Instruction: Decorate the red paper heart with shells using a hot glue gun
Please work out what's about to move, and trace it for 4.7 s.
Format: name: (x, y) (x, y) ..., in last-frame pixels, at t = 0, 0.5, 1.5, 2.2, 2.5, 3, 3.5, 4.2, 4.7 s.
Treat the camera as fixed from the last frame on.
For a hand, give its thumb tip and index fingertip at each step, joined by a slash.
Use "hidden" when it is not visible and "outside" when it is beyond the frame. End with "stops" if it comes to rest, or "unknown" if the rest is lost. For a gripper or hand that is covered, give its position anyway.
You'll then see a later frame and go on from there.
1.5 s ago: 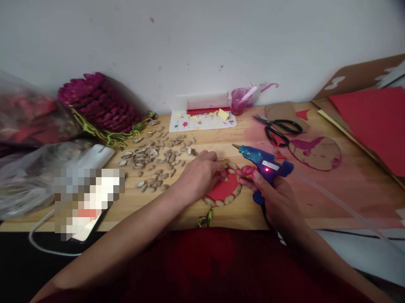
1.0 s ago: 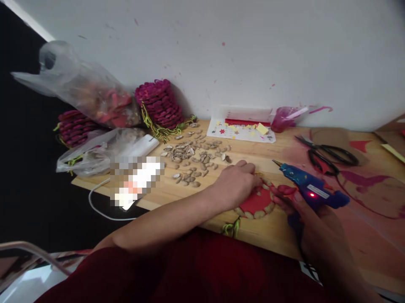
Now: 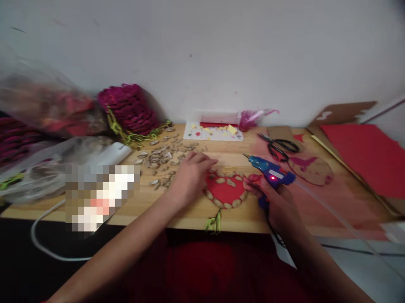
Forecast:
left hand: (210, 171)/(221, 166) (231, 196)/(238, 185) (232, 196)/(234, 192) (161, 154)/(167, 154) (168, 157)/(173, 155) (172, 156)/(178, 156) (175, 162)/(180, 161) (184, 178)/(186, 181) (190, 185)/(190, 187)

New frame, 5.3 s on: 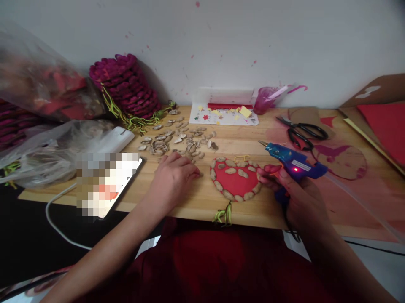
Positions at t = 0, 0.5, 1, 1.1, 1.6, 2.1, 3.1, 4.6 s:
blue hot glue gun: (295, 163) (295, 163) (300, 165) (300, 166) (299, 167) (298, 166) (294, 164) (281, 153)
left hand: (198, 172)/(197, 175) (198, 173)/(196, 176) (198, 172)/(196, 175) (199, 172)/(196, 175) (195, 171)/(195, 171) (217, 171)/(215, 172) (196, 175)/(197, 177) (223, 174)/(228, 176)
right hand: (276, 167)/(271, 168) (279, 168)/(274, 169) (281, 170)/(275, 170) (282, 170)/(275, 170) (282, 172)/(274, 172) (280, 171)/(274, 172) (275, 169)/(271, 170) (267, 159)/(262, 161)

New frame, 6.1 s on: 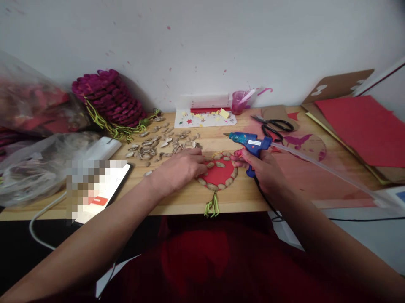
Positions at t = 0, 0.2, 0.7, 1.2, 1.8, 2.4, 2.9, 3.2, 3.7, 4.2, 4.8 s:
blue hot glue gun: (251, 143) (257, 145) (258, 166) (258, 183) (259, 187) (259, 187) (258, 186) (257, 186) (258, 192) (253, 197) (253, 196)
small beige shell: hidden hidden (210, 167) (201, 168) (202, 175) (203, 177) (201, 175) (200, 174) (197, 169) stops
left hand: (208, 170)/(209, 175) (207, 171)/(212, 173) (205, 168)/(208, 167) (201, 173)/(200, 167) (201, 179)/(198, 172) (202, 181)/(200, 173) (200, 178)/(198, 171) (200, 178)/(198, 171) (196, 174)/(195, 167) (198, 171)/(196, 168) (197, 169)/(195, 168)
right hand: (239, 149)/(240, 152) (244, 152)/(243, 154) (245, 175)/(240, 177) (246, 197)/(245, 217) (248, 204)/(251, 229) (246, 203)/(245, 223) (246, 202)/(248, 226) (245, 202)/(248, 227) (244, 206)/(246, 227) (241, 210)/(245, 227) (243, 209)/(246, 223)

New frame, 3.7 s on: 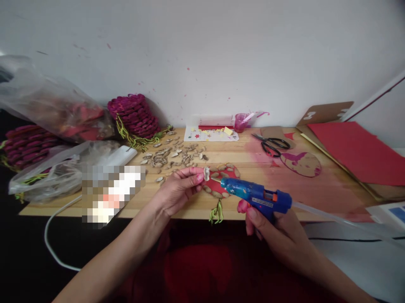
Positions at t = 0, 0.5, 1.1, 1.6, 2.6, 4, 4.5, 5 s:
blue hot glue gun: (258, 196) (254, 199) (255, 199) (252, 199) (255, 166) stops
left hand: (206, 177)/(204, 173) (208, 175)/(205, 173) (207, 174)/(204, 173) (207, 174)/(206, 171) (210, 176)/(213, 177) (208, 176)/(212, 178) (208, 178)/(214, 181) (204, 175)/(214, 173)
right hand: (247, 207)/(249, 228) (244, 210)/(247, 226) (246, 210)/(249, 225) (245, 210)/(249, 222) (247, 169)/(242, 171) stops

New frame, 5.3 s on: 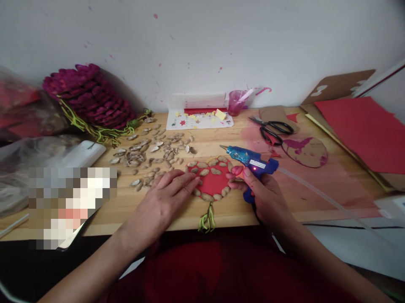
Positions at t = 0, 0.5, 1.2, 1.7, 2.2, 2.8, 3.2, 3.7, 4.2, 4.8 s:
left hand: (185, 196)/(202, 180) (187, 201)/(204, 183) (186, 189)/(200, 177) (199, 185)/(205, 183) (200, 187)/(206, 184) (200, 186)/(204, 184) (184, 177)/(198, 171) (194, 192)/(204, 181) (198, 193)/(203, 182) (187, 197)/(198, 185)

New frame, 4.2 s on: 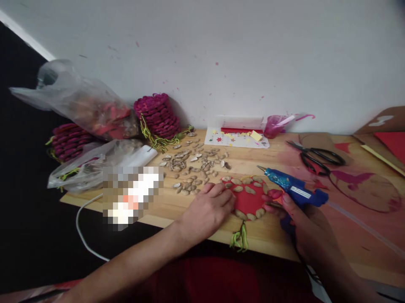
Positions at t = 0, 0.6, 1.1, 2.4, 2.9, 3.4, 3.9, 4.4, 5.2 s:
blue hot glue gun: (294, 188) (296, 188) (301, 189) (313, 194) (312, 193) (310, 192) stops
left hand: (233, 207)/(237, 198) (224, 208)/(235, 200) (232, 232)/(248, 232) (168, 146)/(172, 146) (176, 146)/(181, 145) (203, 191)/(209, 192) (212, 219)/(224, 221) (205, 234)/(209, 224) (202, 204)/(200, 206)
right hand: (279, 194)/(272, 193) (281, 192)/(274, 193) (289, 193)/(280, 194) (295, 198)/(291, 210) unknown

